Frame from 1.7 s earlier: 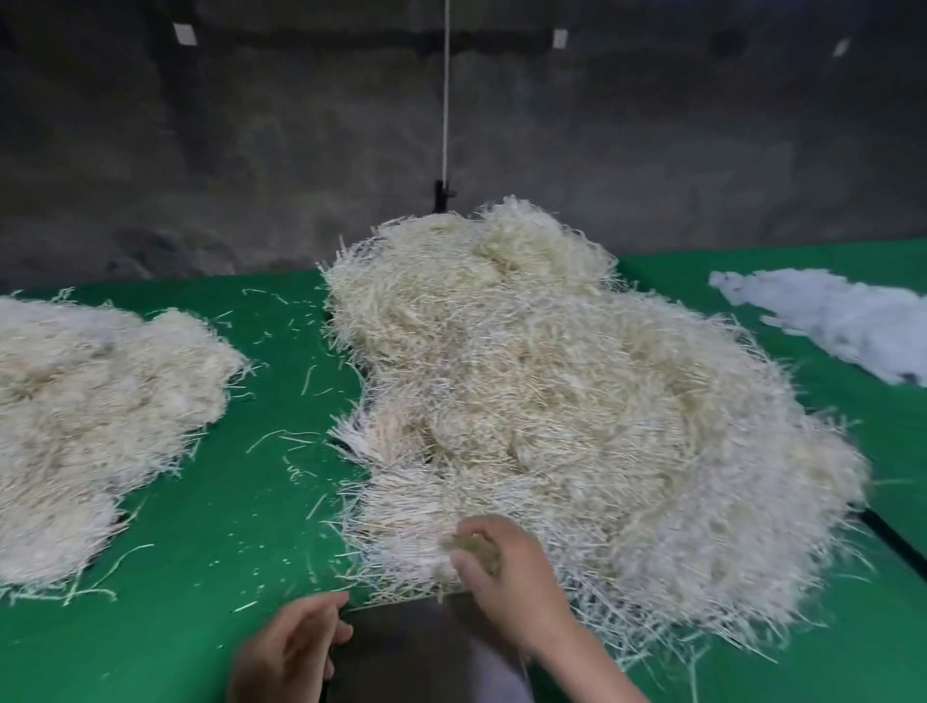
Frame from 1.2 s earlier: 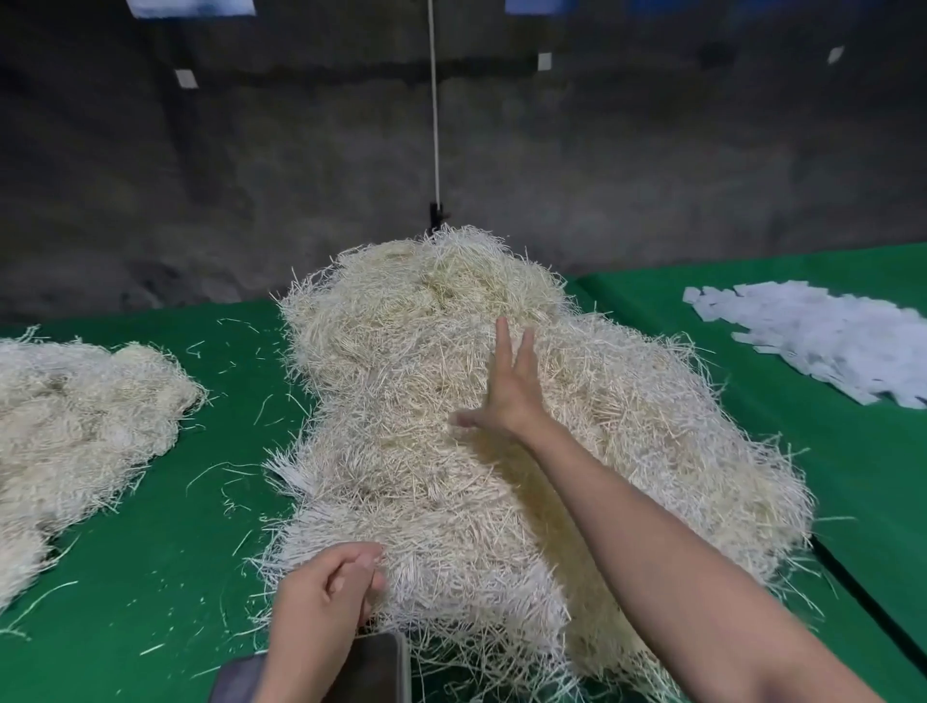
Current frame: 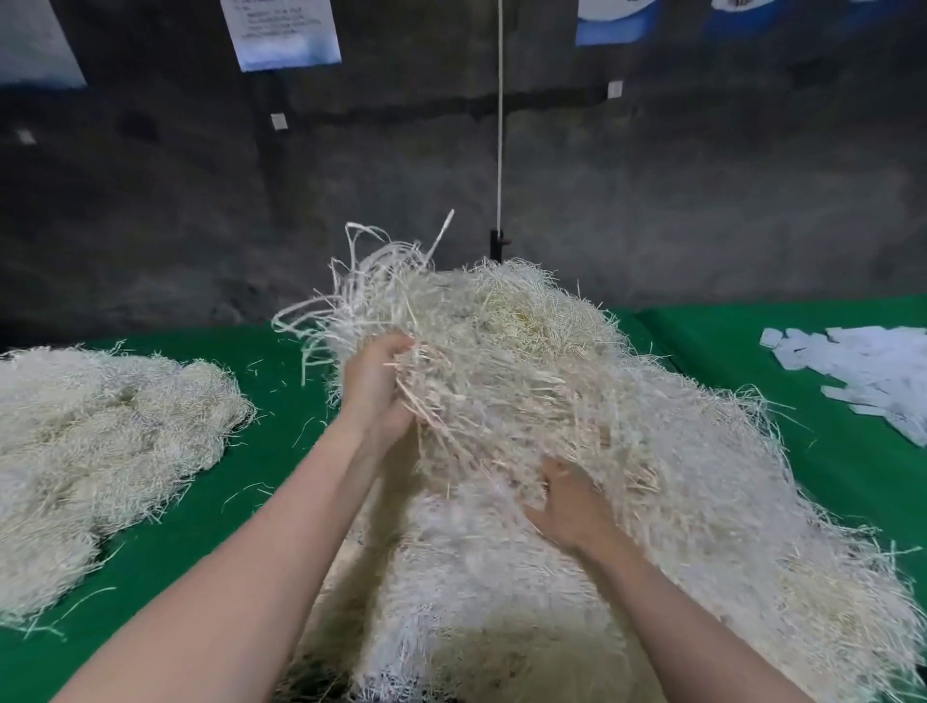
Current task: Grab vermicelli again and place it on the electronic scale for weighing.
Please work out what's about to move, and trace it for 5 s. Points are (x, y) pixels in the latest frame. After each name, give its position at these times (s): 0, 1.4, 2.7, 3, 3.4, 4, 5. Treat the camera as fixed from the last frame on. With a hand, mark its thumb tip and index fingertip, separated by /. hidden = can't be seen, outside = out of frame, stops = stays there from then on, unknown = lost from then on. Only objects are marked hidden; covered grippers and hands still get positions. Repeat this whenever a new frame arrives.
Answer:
pale vermicelli bundle: (394, 326) (439, 405) (301, 372) (299, 377) (242, 483) (186, 674) (192, 599)
left hand: (421, 353)/(420, 334) (431, 345)/(430, 358) (326, 368)/(315, 381) (310, 367)/(308, 356) (252, 490)/(253, 486) (140, 685)/(189, 636) (147, 620)/(193, 543)
right hand: (517, 498)/(533, 455) (500, 471)/(505, 449) (504, 492)/(496, 471) (346, 346)/(375, 266) (93, 477)/(168, 489) (145, 680)/(116, 660) (194, 560)/(140, 575)

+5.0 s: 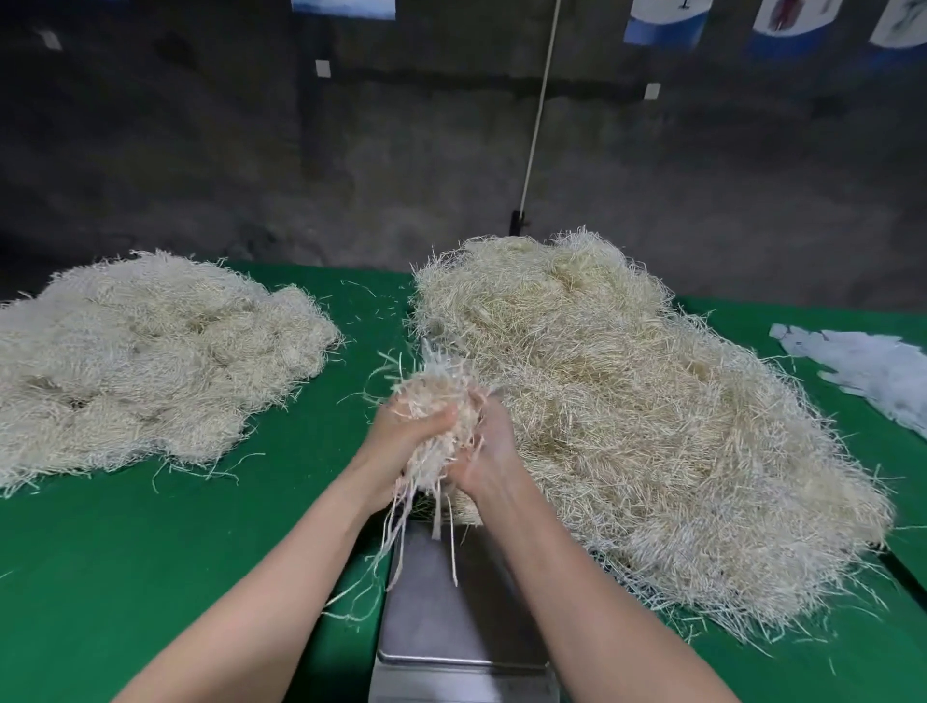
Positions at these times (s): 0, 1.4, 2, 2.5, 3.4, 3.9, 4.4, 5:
pale vermicelli bundle: (435, 428) (468, 571) (475, 576) stops
small tuft of vermicelli: hidden hidden hidden hidden hidden (560, 381) (548, 384) (521, 365)
left hand: (467, 413)/(440, 389) (412, 525)/(424, 492) (425, 510)/(432, 489) (426, 507)/(435, 489) (494, 436)/(501, 427) (559, 368)/(558, 371) (522, 352)/(523, 350) (522, 338)/(520, 336)
right hand: (457, 394)/(431, 396) (492, 586)/(525, 500) (571, 540)/(533, 482) (548, 531)/(528, 479) (561, 440)/(576, 385) (557, 387)/(566, 354) (622, 431)/(610, 408) (542, 388)/(542, 377)

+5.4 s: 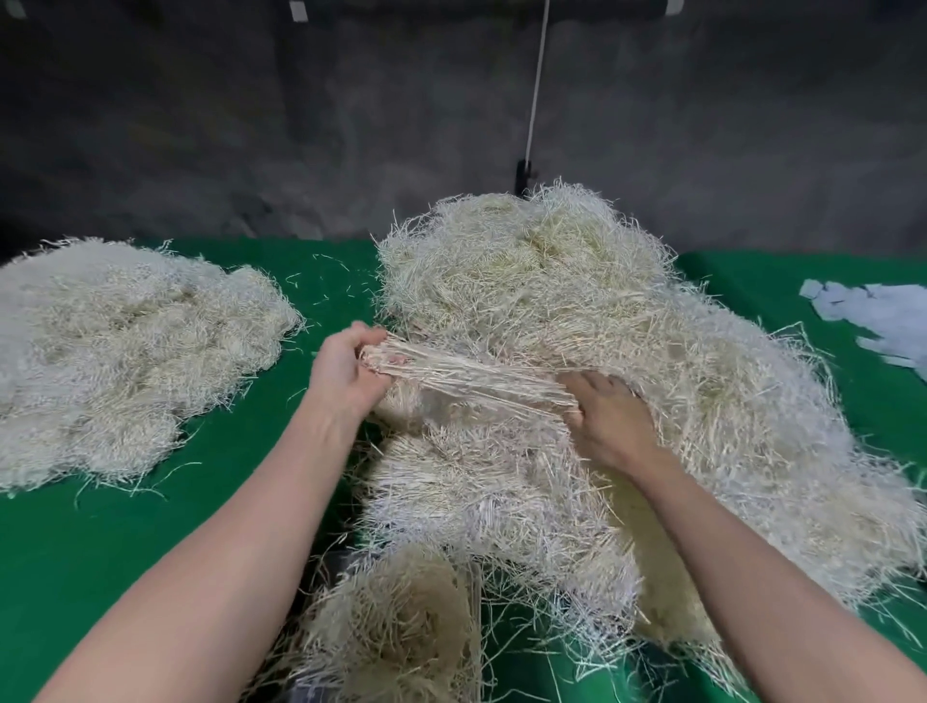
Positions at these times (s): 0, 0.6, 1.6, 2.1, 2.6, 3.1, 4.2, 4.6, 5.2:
pale vermicelli bundle: (398, 620) (398, 620) (398, 620) (398, 620) (366, 640) (363, 548) (399, 530) (401, 513) (363, 460)
small tuft of vermicelli: (442, 373) (371, 353) (373, 368) (369, 406) (340, 506) hidden hidden hidden hidden
left hand: (394, 336)/(380, 315) (369, 306)/(359, 280) (358, 298)/(345, 314) (393, 443)/(349, 426) (327, 501)/(331, 526) (301, 466)/(344, 464) (359, 450)/(389, 445) (390, 428)/(388, 418) (332, 396)/(380, 418)
right hand: (564, 409)/(555, 373) (428, 412)/(443, 286) (457, 403)/(459, 305) (382, 388)/(364, 384) outside/(346, 535) (357, 539)/(351, 461) (327, 439)/(384, 363) (355, 424)/(379, 369) (340, 512)/(336, 439)

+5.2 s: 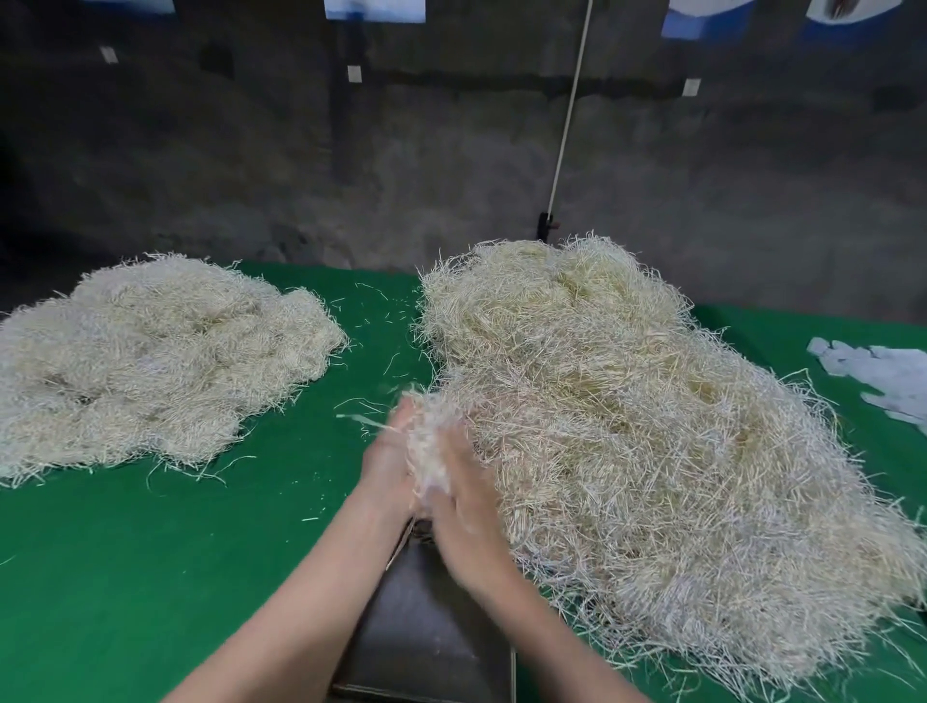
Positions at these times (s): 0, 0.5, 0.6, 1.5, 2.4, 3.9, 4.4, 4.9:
pale vermicelli bundle: (426, 449) (470, 500) (440, 485) (435, 459) (441, 471) (493, 453) (452, 470) (472, 496)
left hand: (411, 390)/(446, 413) (448, 428)/(472, 456) (437, 416)/(452, 444) (449, 423)/(444, 425) (445, 391)/(428, 400) (475, 410)/(461, 430) (436, 406)/(452, 435) (456, 452)/(472, 469)
right hand: (419, 481)/(420, 421) (460, 421)/(458, 401) (441, 425)/(419, 427) (450, 425)/(441, 438) (446, 428)/(445, 406) (534, 396)/(516, 398) (482, 467)/(463, 477) (490, 450)/(485, 456)

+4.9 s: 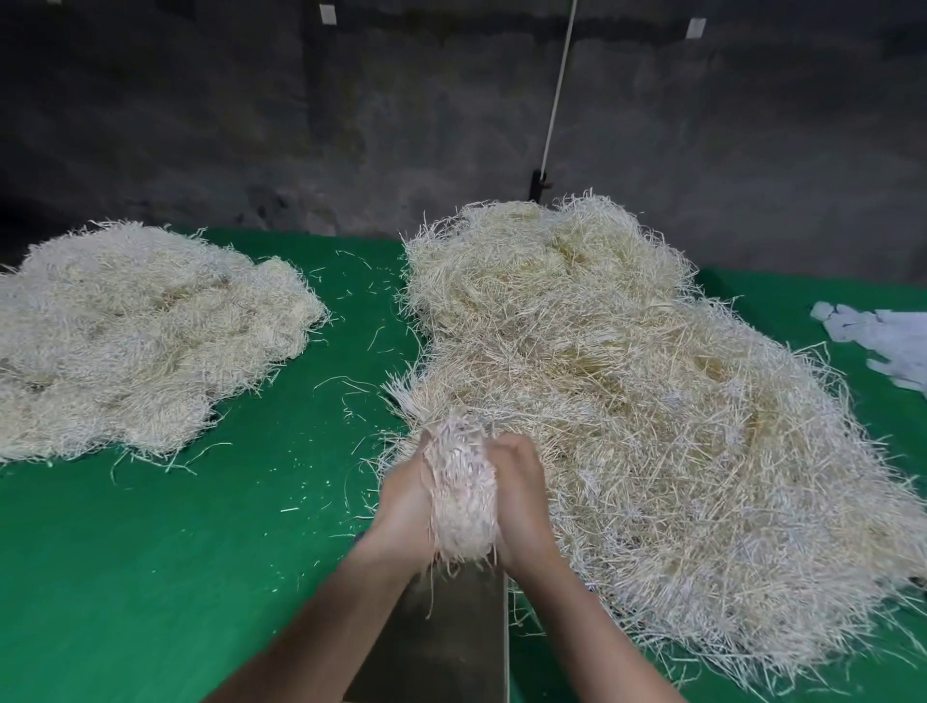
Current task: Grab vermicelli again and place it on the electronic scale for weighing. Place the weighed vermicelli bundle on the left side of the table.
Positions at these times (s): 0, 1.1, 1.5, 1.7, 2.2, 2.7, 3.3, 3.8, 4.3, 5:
pale vermicelli bundle: (462, 490) (452, 493) (468, 489) (482, 468) (472, 494) (452, 515) (285, 473) hidden hidden outside
left hand: (443, 446)/(460, 465) (424, 430)/(448, 463) (475, 410)/(461, 429) (432, 393)/(439, 398) (469, 431)/(445, 424) (443, 526)/(419, 481) (293, 497)/(294, 464) unknown
right hand: (480, 443)/(474, 450) (467, 445)/(464, 484) (460, 441)/(476, 405) (515, 406)/(545, 434) (479, 469)/(502, 446) (479, 487)/(497, 460) (296, 493)/(328, 449) unknown

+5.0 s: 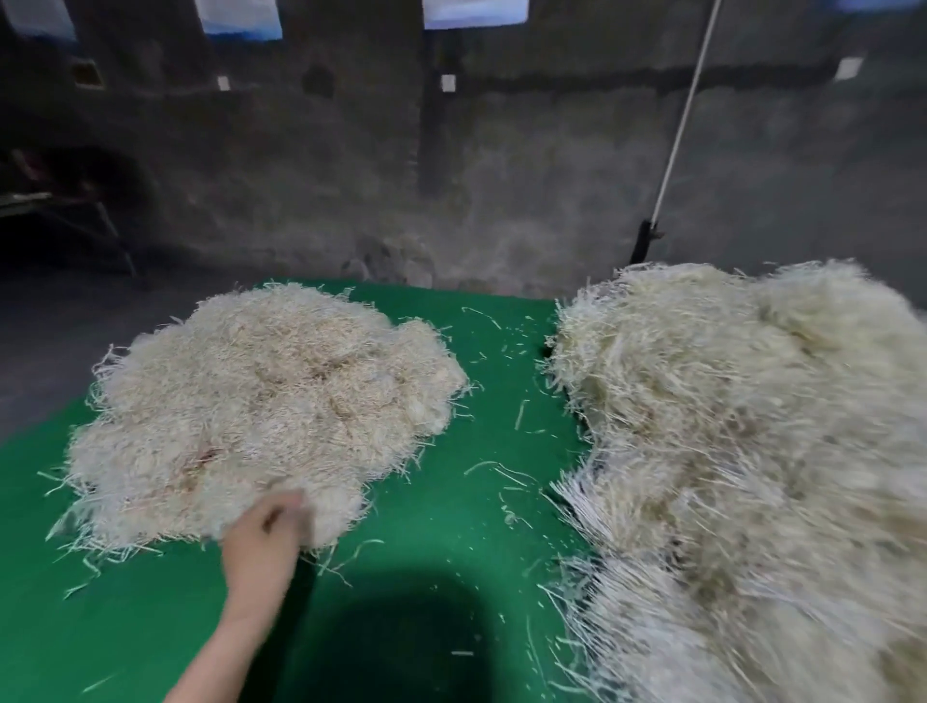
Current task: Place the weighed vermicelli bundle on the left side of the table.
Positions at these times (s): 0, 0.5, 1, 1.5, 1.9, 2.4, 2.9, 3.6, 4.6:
pale vermicelli bundle: hidden hidden hidden outside outside outside outside outside (916, 341)

